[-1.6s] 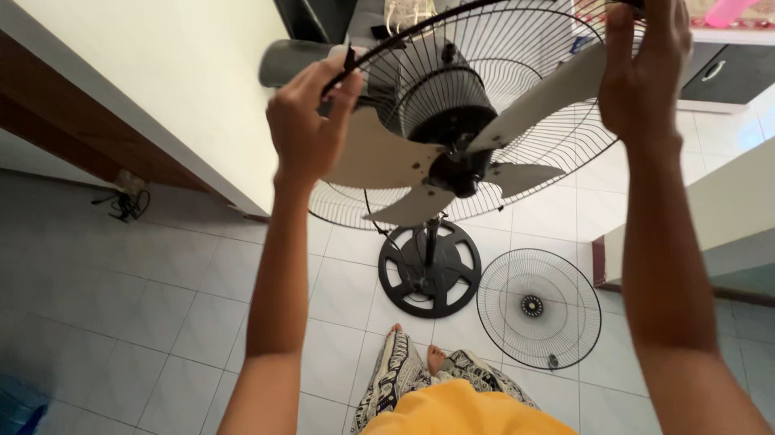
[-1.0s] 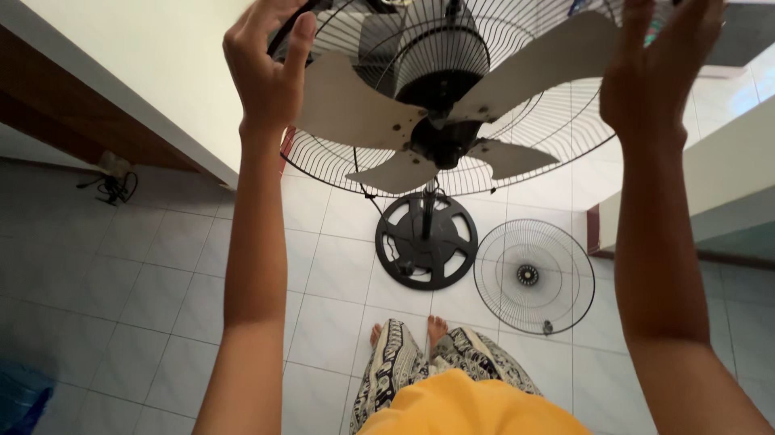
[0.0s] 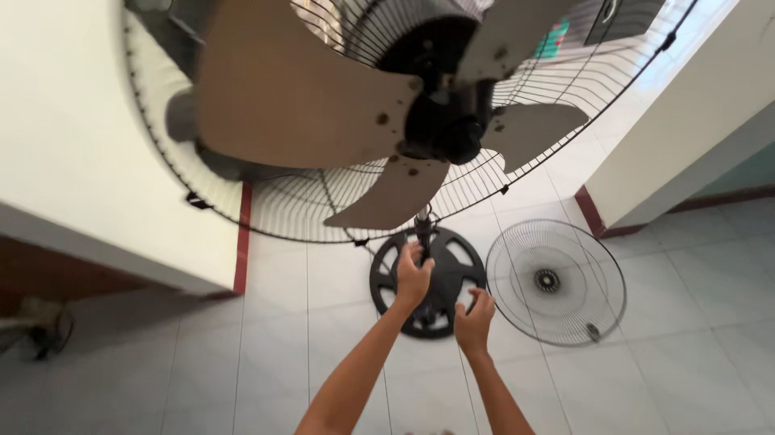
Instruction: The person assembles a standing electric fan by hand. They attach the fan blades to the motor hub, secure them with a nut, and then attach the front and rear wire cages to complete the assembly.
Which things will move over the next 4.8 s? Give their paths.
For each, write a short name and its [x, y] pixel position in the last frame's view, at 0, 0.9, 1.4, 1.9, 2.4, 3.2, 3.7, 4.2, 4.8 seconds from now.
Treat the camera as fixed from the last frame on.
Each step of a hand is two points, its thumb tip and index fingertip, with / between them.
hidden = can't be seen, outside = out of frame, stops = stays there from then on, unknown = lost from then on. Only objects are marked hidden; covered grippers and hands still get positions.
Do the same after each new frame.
black standing fan: [423, 224] [405, 197] [401, 219] [386, 246] [362, 259] [328, 316] [306, 351] [294, 374] [289, 392]
right hand: [461, 304]/[471, 292] [404, 278]/[416, 260] [410, 286]/[414, 289] [417, 313]/[418, 313] [422, 329]/[423, 324] [443, 337]/[445, 332] [444, 353]/[446, 347] [433, 357]/[431, 350] [396, 365]/[397, 362]

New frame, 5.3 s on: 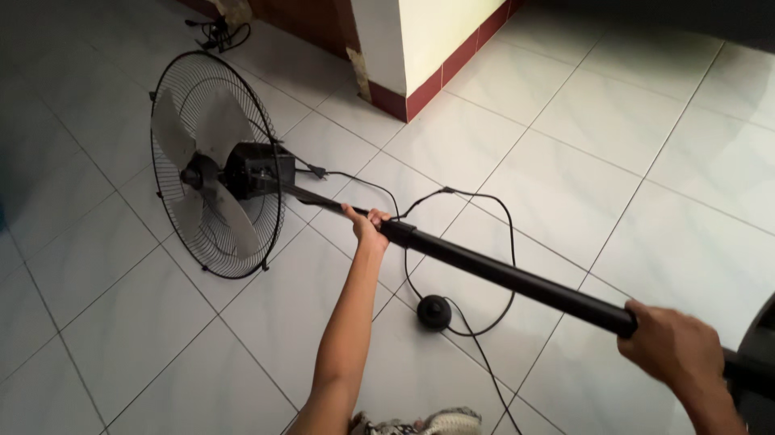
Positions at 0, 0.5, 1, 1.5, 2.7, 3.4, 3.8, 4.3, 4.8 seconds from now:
black standing fan: [424, 242] outside stops
left hand: [339, 206]/[368, 218] [469, 216]/[442, 199] outside outside outside outside outside outside outside
right hand: [630, 331]/[629, 310] [624, 332]/[639, 279] outside outside outside outside outside outside outside

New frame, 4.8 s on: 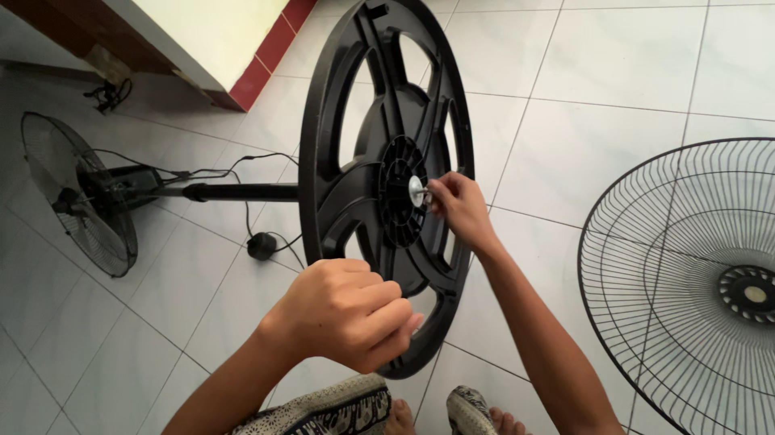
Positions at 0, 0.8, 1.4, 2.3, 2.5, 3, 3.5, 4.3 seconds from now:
black standing fan: [248, 192] [248, 192] [248, 192] [263, 201] [259, 198] [264, 201] [267, 200] [269, 197]
metal bolt with washer: [419, 191] [421, 204] [423, 213] [402, 206] [401, 215] [394, 205] [412, 203] [412, 202]
left hand: [412, 311]/[373, 324] [434, 235]/[426, 219] [444, 220]/[450, 216] [410, 207]/[436, 189] [409, 201]/[433, 185] [400, 206]/[422, 186] [400, 204]/[425, 183] [405, 207]/[425, 196]
right hand: [433, 187]/[431, 193] [428, 171]/[430, 188] [443, 206]/[438, 180] [429, 179]/[434, 211] [433, 197]/[430, 203] [426, 209]/[416, 196] [438, 185]/[435, 197] [455, 201]/[435, 190]

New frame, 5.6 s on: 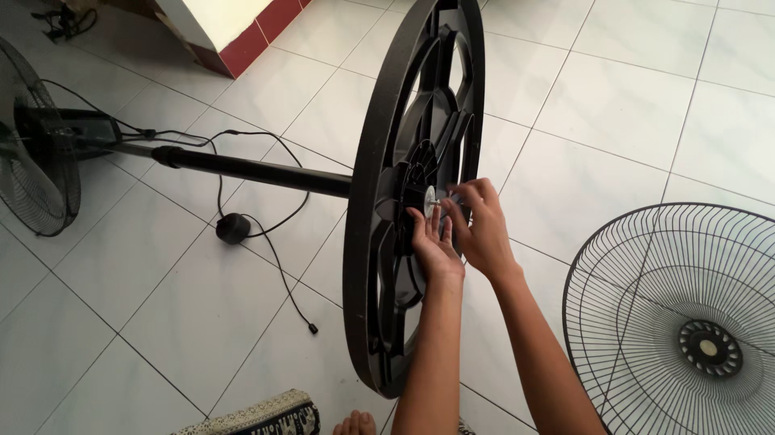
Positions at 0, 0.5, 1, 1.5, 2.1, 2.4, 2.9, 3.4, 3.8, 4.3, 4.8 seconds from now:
right hand: [448, 201]/[452, 192] [447, 195]/[446, 226] [462, 209]/[453, 191] [458, 221]/[446, 200] [451, 222]/[441, 213] [451, 217]/[436, 195] [454, 218]/[442, 203] [455, 212]/[442, 198] [455, 209]/[439, 191] [454, 215]/[436, 199] [450, 217]/[433, 221]

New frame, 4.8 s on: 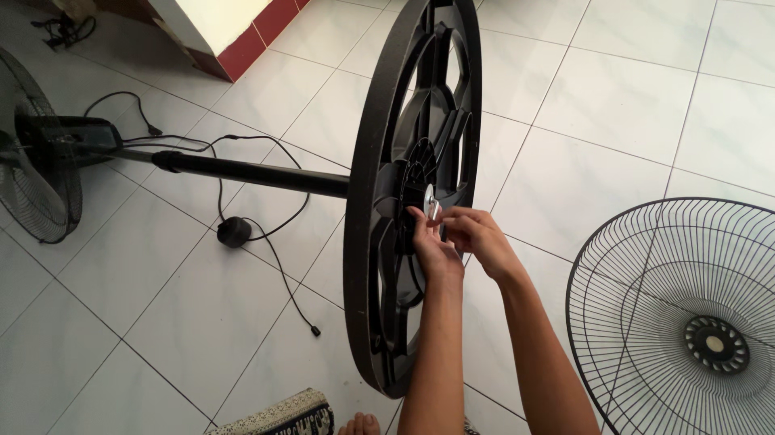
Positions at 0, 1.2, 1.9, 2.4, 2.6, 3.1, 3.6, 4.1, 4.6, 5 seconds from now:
black standing fan: [260, 174] [262, 175] [262, 175] [260, 174] [260, 174] [260, 176] [260, 180] [258, 180] [263, 181] [239, 172]
metal bolt with washer: [431, 203] [433, 201] [434, 201] [432, 201] [431, 197] [433, 199] [430, 199] [421, 199] [421, 201] [406, 210]
left hand: [411, 212]/[426, 207] [409, 215]/[434, 205] [412, 211]/[442, 198] [410, 207]/[434, 197] [410, 208]/[437, 193] [408, 215]/[435, 199] [408, 218]/[432, 203] [402, 216]/[429, 198] [403, 216]/[430, 202] [524, 200]/[519, 172]
right hand: [452, 219]/[435, 223] [443, 203]/[441, 181] [439, 194]/[437, 224] [436, 223]/[439, 191] [436, 221]/[432, 194] [433, 216]/[437, 205] [424, 207]/[438, 214] [422, 204]/[431, 209] [421, 204]/[432, 212] [482, 176]/[473, 180]

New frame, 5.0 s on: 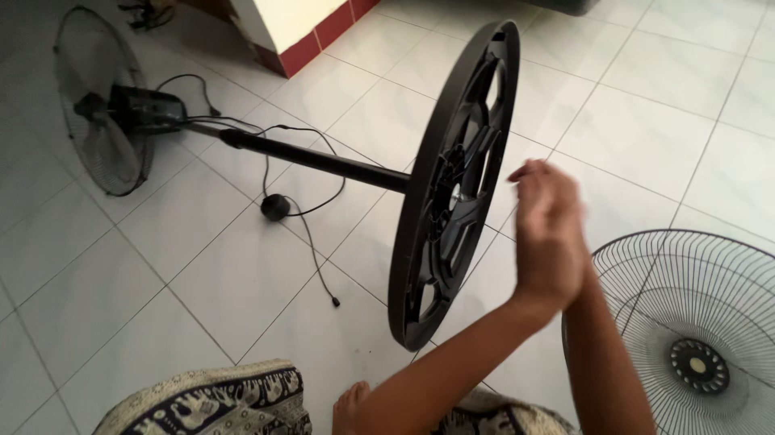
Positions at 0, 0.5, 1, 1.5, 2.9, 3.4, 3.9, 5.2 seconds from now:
black standing fan: [303, 157] [303, 157] [303, 157] [303, 157] [263, 59] outside [511, 24] [553, 51]
left hand: [567, 192]/[562, 175] [369, 7]/[401, 9] [277, 162]/[286, 162] [275, 153]/[282, 164] outside unknown
right hand: [523, 181]/[513, 185] [455, 111]/[453, 137] [286, 158]/[298, 150] [339, 186]/[352, 153] [378, 154]/[386, 138] [404, 115]/[414, 113] [469, 116]/[472, 120] [483, 145]/[492, 144]

